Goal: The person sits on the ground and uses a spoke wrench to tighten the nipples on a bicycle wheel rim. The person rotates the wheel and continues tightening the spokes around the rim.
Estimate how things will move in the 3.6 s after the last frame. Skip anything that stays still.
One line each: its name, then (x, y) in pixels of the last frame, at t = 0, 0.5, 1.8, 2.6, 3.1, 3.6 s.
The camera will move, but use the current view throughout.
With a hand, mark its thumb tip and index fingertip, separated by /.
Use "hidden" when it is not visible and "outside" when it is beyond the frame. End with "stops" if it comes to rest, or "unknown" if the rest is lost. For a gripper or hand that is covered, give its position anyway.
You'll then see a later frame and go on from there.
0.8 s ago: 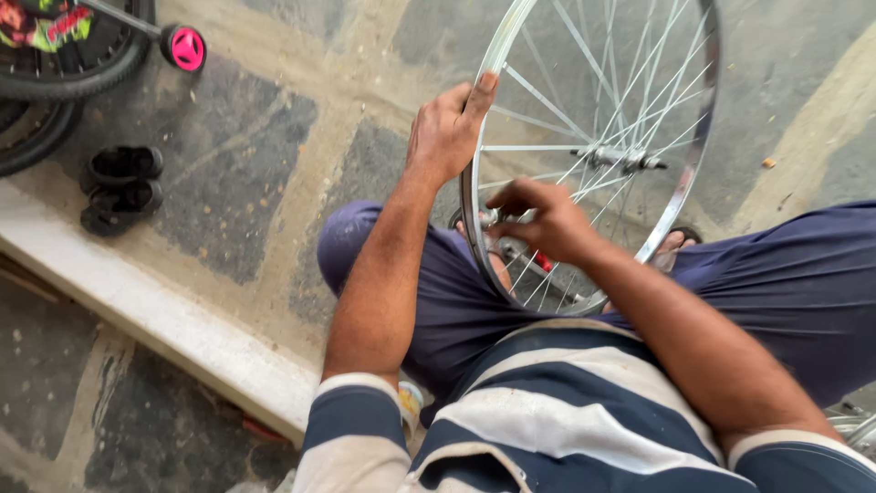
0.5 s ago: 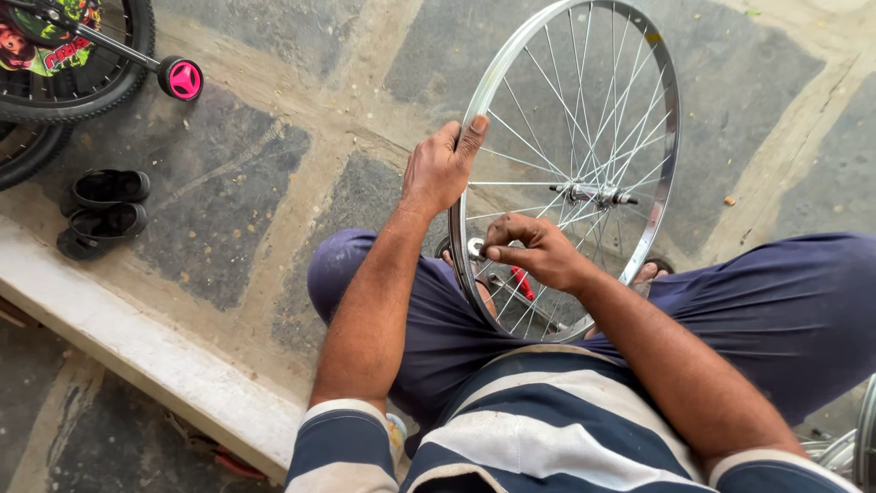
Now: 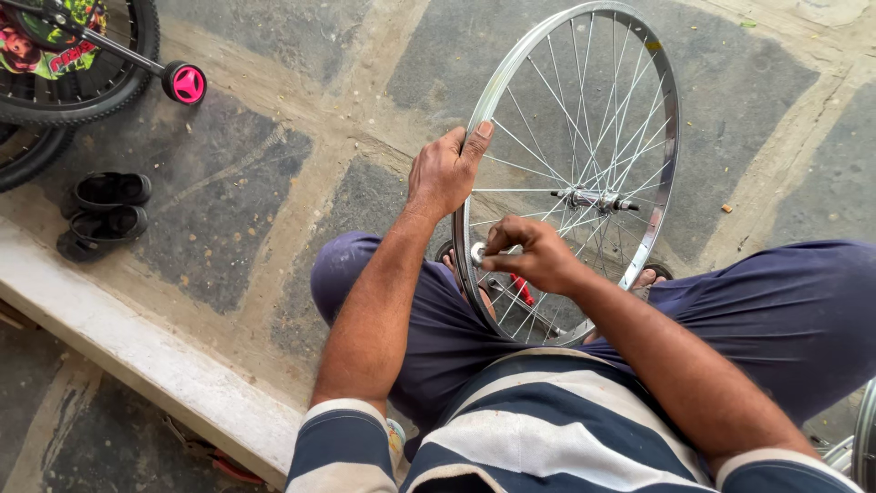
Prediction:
silver spoked bicycle wheel: (578, 189) (578, 195) (588, 209) stops
small round metal spoke wrench: (480, 253) (493, 263) (486, 271) (488, 271) (486, 273) (495, 271)
left hand: (488, 127)/(469, 169) (491, 140)/(468, 170) (495, 153)/(474, 181) stops

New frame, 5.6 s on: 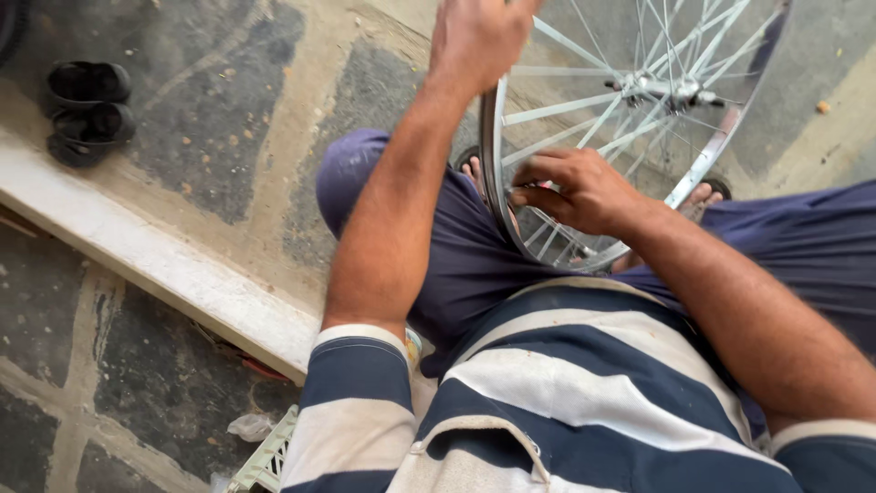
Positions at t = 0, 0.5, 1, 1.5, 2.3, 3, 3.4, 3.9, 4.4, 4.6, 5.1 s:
silver spoked bicycle wheel: (646, 82) (657, 78) (660, 72) (658, 70) (655, 51) (663, 58) (660, 62) (668, 54) (660, 53) (664, 43) (650, 72)
small round metal spoke wrench: (521, 190) (521, 146) (520, 153) (516, 152) (499, 145) (509, 157) (506, 165) (507, 157) (507, 166) (515, 167) (505, 144)
left hand: outside/(515, 6) outside/(501, 35) outside/(512, 32) outside/(506, 29) outside outside/(507, 24) outside/(506, 32) outside/(505, 23) outside outside outside/(493, 34)
right hand: (514, 204)/(521, 188) (513, 152)/(519, 137) (518, 172)/(521, 136) (510, 171)/(503, 138) (511, 165)/(504, 137) (502, 163)/(518, 141) (502, 165)/(514, 149) (507, 163)/(520, 143) (503, 181)/(502, 159) (517, 175)/(519, 164) (504, 149)/(502, 134)

